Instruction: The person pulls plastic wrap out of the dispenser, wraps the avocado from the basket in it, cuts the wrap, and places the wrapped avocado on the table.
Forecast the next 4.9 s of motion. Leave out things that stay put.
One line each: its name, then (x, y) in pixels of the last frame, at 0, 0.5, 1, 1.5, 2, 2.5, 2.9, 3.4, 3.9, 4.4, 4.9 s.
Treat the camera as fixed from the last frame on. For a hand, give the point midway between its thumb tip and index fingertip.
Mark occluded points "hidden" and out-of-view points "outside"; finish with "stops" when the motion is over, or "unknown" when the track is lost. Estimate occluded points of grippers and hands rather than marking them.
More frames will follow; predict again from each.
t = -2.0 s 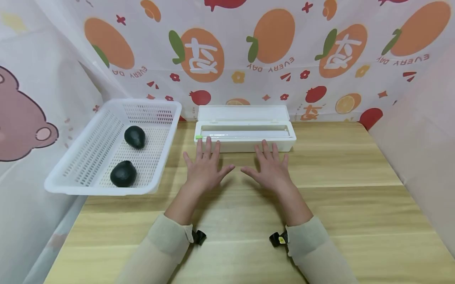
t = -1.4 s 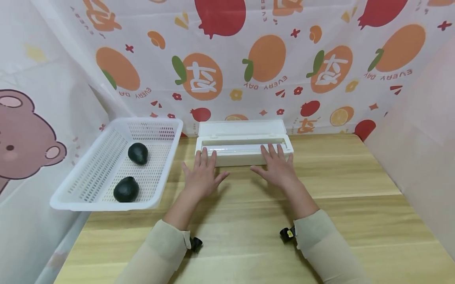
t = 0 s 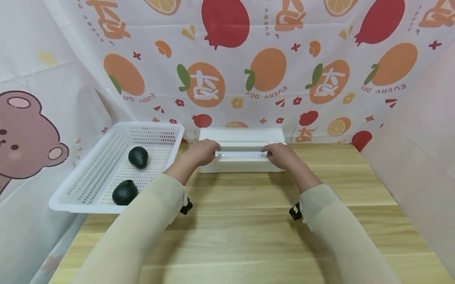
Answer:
left hand: (206, 154) (206, 153) (203, 154) (204, 152) (204, 144) (198, 148) (198, 149) (197, 145) (197, 142) stops
right hand: (253, 153) (256, 155) (255, 155) (254, 153) (256, 149) (261, 152) (262, 152) (262, 150) (262, 148) stops

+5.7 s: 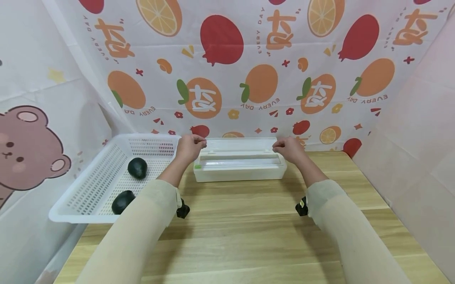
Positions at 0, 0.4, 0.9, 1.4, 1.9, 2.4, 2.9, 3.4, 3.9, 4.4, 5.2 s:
clear plastic wrap sheet: (240, 153) (240, 152) (241, 149) (241, 148) (241, 146) (241, 143) (241, 142) (241, 139) (241, 137) (242, 133) (242, 129)
left hand: (193, 142) (193, 138) (193, 134) (194, 132) (192, 128) (192, 123) (191, 119) (191, 115) (191, 110) (190, 103) (190, 92)
right hand: (262, 149) (262, 144) (263, 139) (264, 136) (264, 133) (266, 128) (267, 124) (269, 121) (270, 116) (271, 110) (272, 101)

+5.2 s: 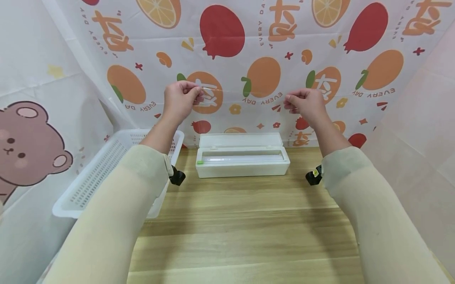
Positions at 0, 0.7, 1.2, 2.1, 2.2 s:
clear plastic wrap sheet: (243, 125) (244, 120) (244, 117) (244, 109) (243, 108)
left hand: (190, 87) (190, 79) (190, 74) (186, 58) (185, 58)
right hand: (275, 95) (276, 88) (279, 81) (283, 67) (283, 66)

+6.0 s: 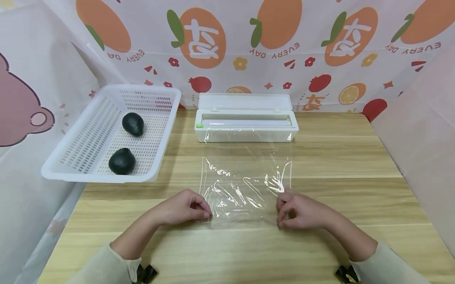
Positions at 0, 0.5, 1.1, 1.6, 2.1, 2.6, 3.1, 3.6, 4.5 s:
dark green avocado: (122, 162) (122, 162) (122, 162) (122, 162) (122, 162) (122, 162) (125, 160) (120, 141) (142, 144)
left hand: (196, 219) (191, 227) (188, 229) (191, 222) (165, 196) (110, 146) (111, 162) (114, 141) (133, 142)

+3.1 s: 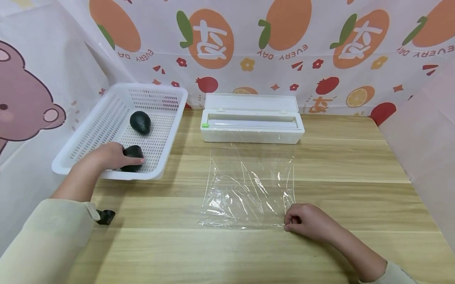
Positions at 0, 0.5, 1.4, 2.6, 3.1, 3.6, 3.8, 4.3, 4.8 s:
dark green avocado: (132, 158) (128, 138) (150, 141) (246, 189) (249, 194) (252, 198) stops
left hand: (119, 159) (122, 139) (140, 140) (237, 190) (239, 196) (241, 198) stops
right hand: (274, 230) (274, 230) (275, 229) (274, 229) (274, 229) (273, 229) (271, 227) (250, 228) (248, 215)

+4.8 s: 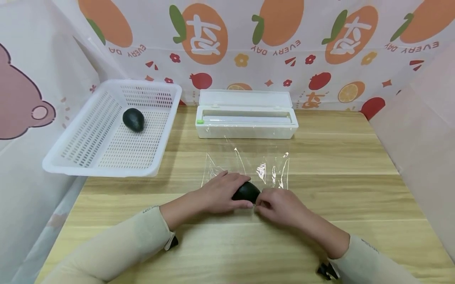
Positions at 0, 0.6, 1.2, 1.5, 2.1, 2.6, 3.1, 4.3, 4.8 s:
dark green avocado: (247, 192) (246, 189) (244, 187) (244, 185) (244, 184) (244, 182) (242, 180) (240, 174) (243, 173)
clear plastic wrap sheet: (246, 172) (246, 167) (246, 165) (246, 163) (247, 162) (247, 160) (246, 159) (245, 154) (246, 154)
left hand: (239, 193) (236, 188) (232, 189) (232, 186) (232, 180) (232, 175) (227, 168) stops
right hand: (245, 210) (241, 193) (237, 187) (236, 184) (237, 181) (235, 179) (232, 177) (229, 161) (232, 165)

